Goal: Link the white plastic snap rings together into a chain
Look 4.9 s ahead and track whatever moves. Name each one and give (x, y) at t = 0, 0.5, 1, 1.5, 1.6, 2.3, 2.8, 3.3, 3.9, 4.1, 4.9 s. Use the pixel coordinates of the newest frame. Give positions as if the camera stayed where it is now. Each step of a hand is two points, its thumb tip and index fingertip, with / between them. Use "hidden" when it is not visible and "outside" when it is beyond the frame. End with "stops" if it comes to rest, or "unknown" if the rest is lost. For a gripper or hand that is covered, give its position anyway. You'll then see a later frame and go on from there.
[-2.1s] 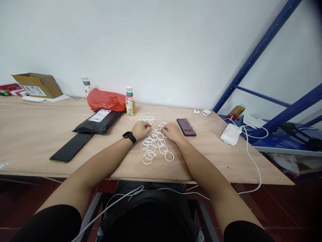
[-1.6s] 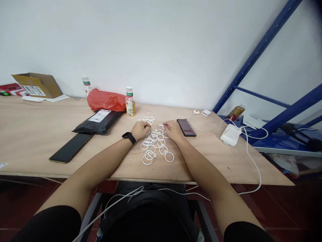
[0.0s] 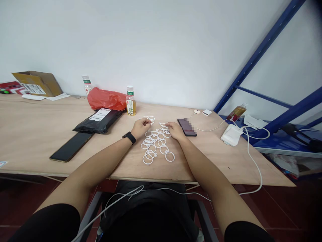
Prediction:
right hand: (170, 127)/(165, 124) (167, 127)/(166, 126) (167, 127)/(166, 128) (164, 125)/(162, 125) (161, 126)/(159, 127) (163, 127)/(161, 125) (164, 129)/(162, 128) (163, 130)/(161, 130) (165, 123)/(164, 122) (167, 122)/(165, 121) (170, 124)/(166, 126)

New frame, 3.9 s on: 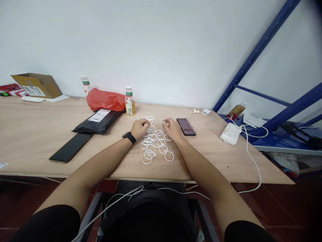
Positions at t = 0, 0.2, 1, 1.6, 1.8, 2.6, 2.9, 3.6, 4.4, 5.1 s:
left hand: (146, 125)/(150, 126) (145, 123)/(149, 125) (150, 123)/(150, 127) (146, 123)/(146, 122) (150, 124)/(149, 122) (145, 125)/(143, 122) (144, 123)/(143, 127) (141, 121)/(144, 118) (143, 123)/(146, 121) (144, 124)/(147, 121)
right hand: (164, 123)/(164, 121) (166, 122)/(164, 121) (169, 124)/(165, 126) (165, 127)/(161, 127) (163, 129)/(160, 128) (164, 125)/(161, 122) (166, 126)/(162, 121) (166, 126)/(162, 121) (165, 126)/(161, 123) (164, 128)/(161, 128)

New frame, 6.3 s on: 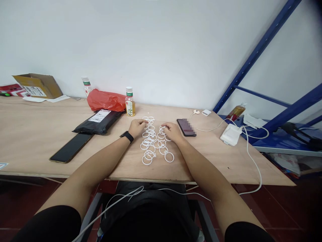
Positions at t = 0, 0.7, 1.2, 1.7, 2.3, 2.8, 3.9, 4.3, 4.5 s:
white plastic snap ring: hidden hidden (146, 119) (145, 118) (143, 118) (156, 122) (156, 127) stops
left hand: (144, 124)/(148, 124) (146, 124)/(149, 123) (144, 121)/(145, 121) (147, 122)/(149, 119) (144, 121)/(143, 122) (156, 125)/(155, 127) (156, 128)/(156, 127) stops
right hand: (165, 128)/(161, 126) (165, 128)/(161, 126) (165, 128)/(160, 126) (164, 128)/(160, 126) (164, 128)/(160, 126) (160, 126)/(158, 121) (160, 128)/(159, 127) stops

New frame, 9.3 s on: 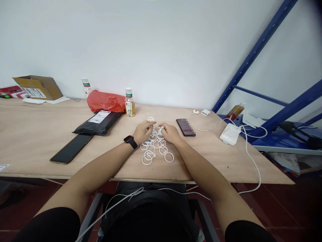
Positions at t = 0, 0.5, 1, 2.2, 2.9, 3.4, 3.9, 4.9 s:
left hand: (152, 127)/(157, 123) (147, 123)/(153, 120) (151, 123)/(158, 120) (149, 124)/(155, 122) (150, 126)/(155, 128) (157, 128)/(158, 122) stops
right hand: (163, 129)/(159, 126) (162, 127)/(162, 122) (157, 121)/(157, 121) (159, 122)/(159, 121) (162, 121)/(162, 122) (162, 128)/(161, 128) (160, 129)/(159, 130) (159, 130)/(157, 128)

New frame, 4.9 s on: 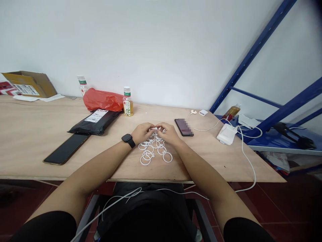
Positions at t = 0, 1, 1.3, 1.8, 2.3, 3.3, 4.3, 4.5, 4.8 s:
pile of white plastic snap rings: (153, 145) (153, 145) (153, 145) (154, 141) (154, 137) (155, 133) (153, 136) stops
left hand: (155, 130)/(155, 129) (156, 132)/(155, 132) (150, 125)/(149, 125) (153, 141)/(155, 125) (153, 147)/(155, 129) (150, 138)/(154, 125) (156, 132)/(155, 131) (154, 130)/(153, 131) (154, 129)/(153, 130)
right hand: (158, 130)/(155, 127) (159, 131)/(157, 133) (154, 134)/(153, 122) (160, 149)/(155, 129) (156, 144)/(152, 131) (161, 127)/(159, 128) (156, 132)/(152, 132) stops

